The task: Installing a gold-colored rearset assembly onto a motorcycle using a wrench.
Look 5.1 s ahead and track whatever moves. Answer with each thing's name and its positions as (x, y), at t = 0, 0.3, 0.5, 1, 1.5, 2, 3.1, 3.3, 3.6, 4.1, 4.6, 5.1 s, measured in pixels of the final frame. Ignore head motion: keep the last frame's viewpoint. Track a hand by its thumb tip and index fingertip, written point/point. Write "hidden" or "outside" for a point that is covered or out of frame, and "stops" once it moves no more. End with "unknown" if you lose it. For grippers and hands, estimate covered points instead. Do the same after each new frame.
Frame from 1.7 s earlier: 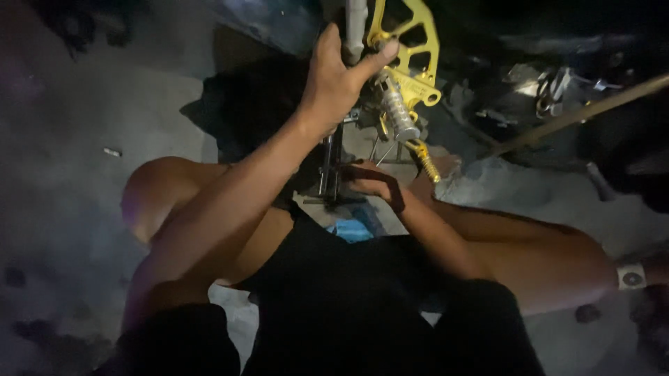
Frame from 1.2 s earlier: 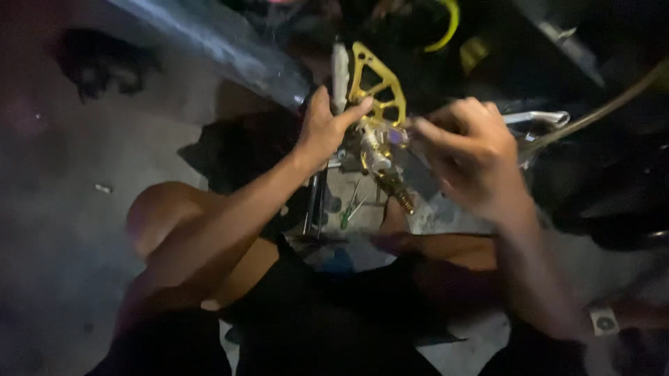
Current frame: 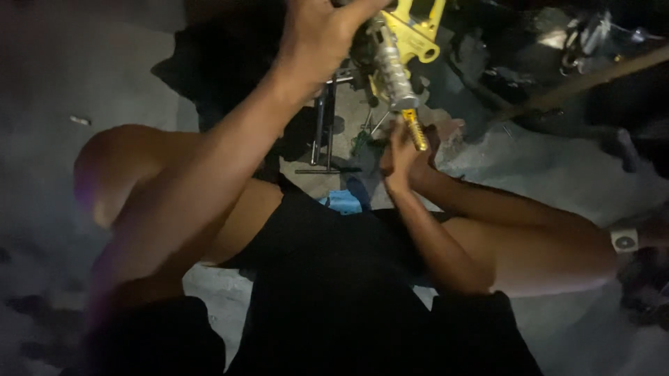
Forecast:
gold rearset assembly: (399, 44) (401, 52) (416, 56) (425, 50) (391, 42) (374, 34) (434, 31) (414, 27) (406, 20) (406, 16) (417, 21) (416, 24)
silver ring wrench: hidden hidden hidden hidden hidden hidden hidden hidden outside outside outside (461, 53)
left hand: outside (385, 1)/outside (409, 4)/outside (412, 2)/outside outside outside outside (428, 1)/outside outside (409, 3)/outside outside outside
right hand: (396, 123)/(402, 118) (354, 127)/(358, 118) (339, 122)/(347, 113) (327, 122)/(343, 112) (341, 125)/(362, 123) (327, 131)/(333, 123) (378, 168)/(383, 174) (429, 210)/(410, 191) (474, 17)/(485, 4) outside outside (443, 27)/(445, 56)

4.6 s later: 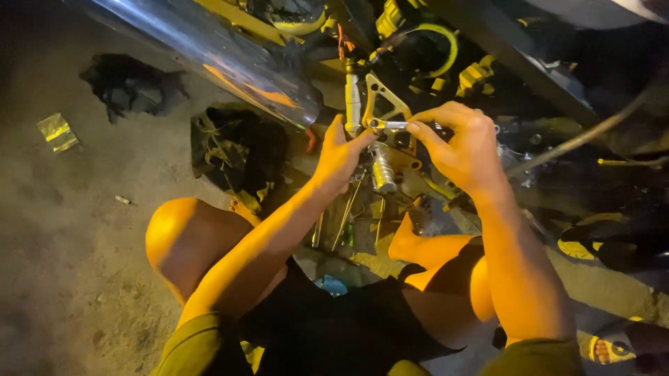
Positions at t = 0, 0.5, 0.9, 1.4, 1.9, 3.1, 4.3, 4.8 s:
silver ring wrench: (431, 126) (410, 165) (437, 132) (427, 141) (438, 129) (439, 112) (436, 111) (431, 147)
left hand: (379, 128)/(359, 119) (380, 130)/(369, 120) (383, 133)/(368, 124) (385, 133)/(365, 139) stops
right hand: (412, 126)/(414, 124) (397, 151)/(401, 166) (420, 130)/(415, 132) (411, 139)/(417, 133) (418, 126)/(418, 128) (410, 124)/(410, 115) (417, 127)/(419, 119) (414, 143)/(409, 138)

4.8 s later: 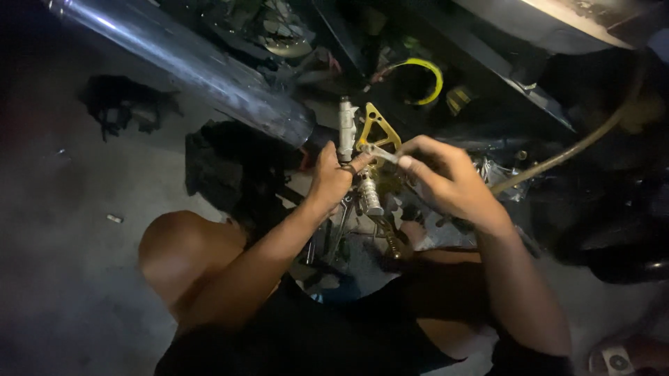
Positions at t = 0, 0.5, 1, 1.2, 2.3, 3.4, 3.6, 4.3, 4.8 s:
gold rearset assembly: (373, 167) (370, 163) (374, 166) (374, 164) (376, 166) (384, 163) stops
silver ring wrench: (416, 171) (426, 135) (402, 198) (437, 155) (438, 165) (427, 149) (444, 136) (435, 127) (452, 137)
left hand: (374, 158)/(357, 156) (377, 160)/(354, 153) (371, 160)/(356, 154) (377, 153)/(360, 151) (386, 153)/(365, 153) (388, 158)/(366, 164) (390, 152)/(368, 158) (372, 161)/(360, 159) (381, 161)/(364, 159)
right hand: (401, 166)/(396, 161) (408, 163)/(407, 138) (387, 185)/(384, 184) (414, 158)/(410, 151) (402, 158)/(409, 135) (400, 143)/(399, 128) (411, 143)/(405, 128) (400, 156)/(391, 146) (418, 150)/(410, 141)

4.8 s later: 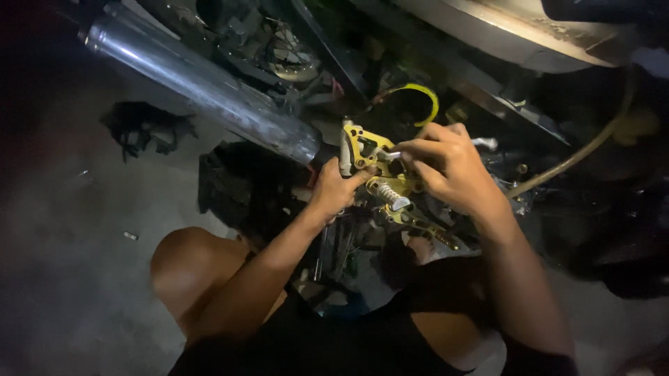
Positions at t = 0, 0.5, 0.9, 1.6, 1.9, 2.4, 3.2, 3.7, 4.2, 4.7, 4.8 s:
silver ring wrench: (437, 148) (422, 129) (418, 191) (420, 159) (421, 175) (419, 131) (419, 133) (407, 200) (427, 130) (417, 174) (406, 199)
left hand: (374, 174)/(359, 173) (358, 180)/(353, 177) (376, 170)/(357, 171) (372, 175)/(353, 174) (371, 172)/(354, 173) (362, 176)/(351, 176) (359, 179)/(349, 176) (364, 178)/(354, 173) (365, 175)/(350, 175) (361, 179)/(350, 175) (359, 179)/(351, 175)
right hand: (407, 162)/(399, 154) (400, 166)/(391, 133) (391, 178)/(391, 173) (396, 173)/(396, 159) (395, 171)/(389, 167) (391, 160)/(393, 146) (397, 169)/(388, 139) (380, 176)/(387, 173) (387, 158)/(392, 142) (381, 172)/(392, 166) (377, 176)/(388, 176)

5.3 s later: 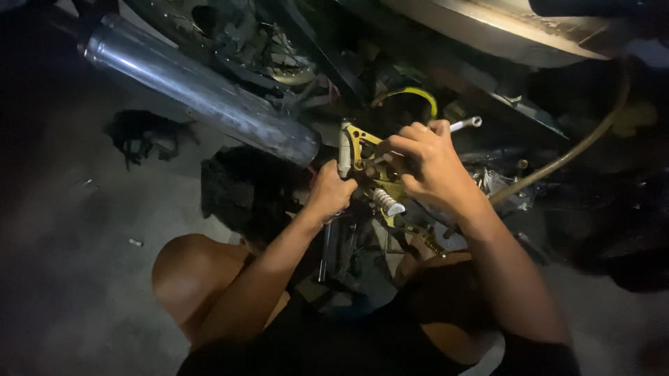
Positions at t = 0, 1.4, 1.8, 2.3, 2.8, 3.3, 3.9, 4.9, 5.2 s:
silver ring wrench: (422, 141) (408, 189) (421, 143) (417, 180) (421, 146) (408, 192) (420, 148) (421, 147) (407, 197)
right hand: (396, 163)/(394, 155) (396, 189)/(369, 168) (404, 170)/(374, 157) (400, 189)/(371, 169) (403, 173)/(377, 162) (397, 192)/(370, 176) (401, 175)/(374, 162) (394, 175)/(382, 166) (387, 186)/(379, 169)

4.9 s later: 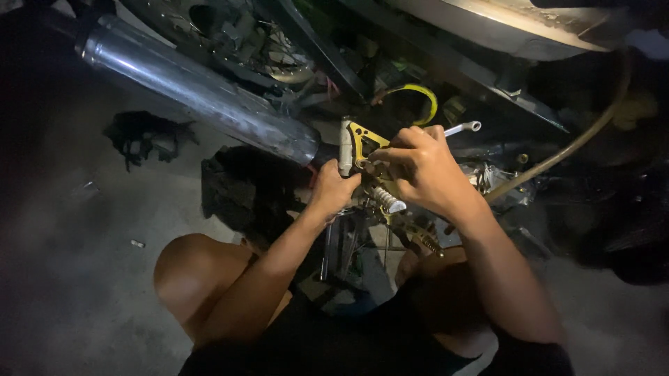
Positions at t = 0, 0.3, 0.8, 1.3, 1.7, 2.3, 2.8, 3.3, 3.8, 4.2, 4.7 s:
silver ring wrench: (420, 142) (408, 193) (426, 141) (416, 184) (421, 140) (423, 159) (422, 137) (425, 169) (420, 137) (415, 187) (424, 144)
right hand: (394, 171)/(382, 162) (387, 182)/(379, 165) (393, 162)/(391, 160) (389, 178)/(388, 171) (394, 165)/(393, 157) (401, 169)/(398, 159) (380, 159)/(393, 154) (394, 162)/(393, 156) (372, 162)/(389, 152) (378, 169)/(378, 160) (393, 180)/(379, 163)

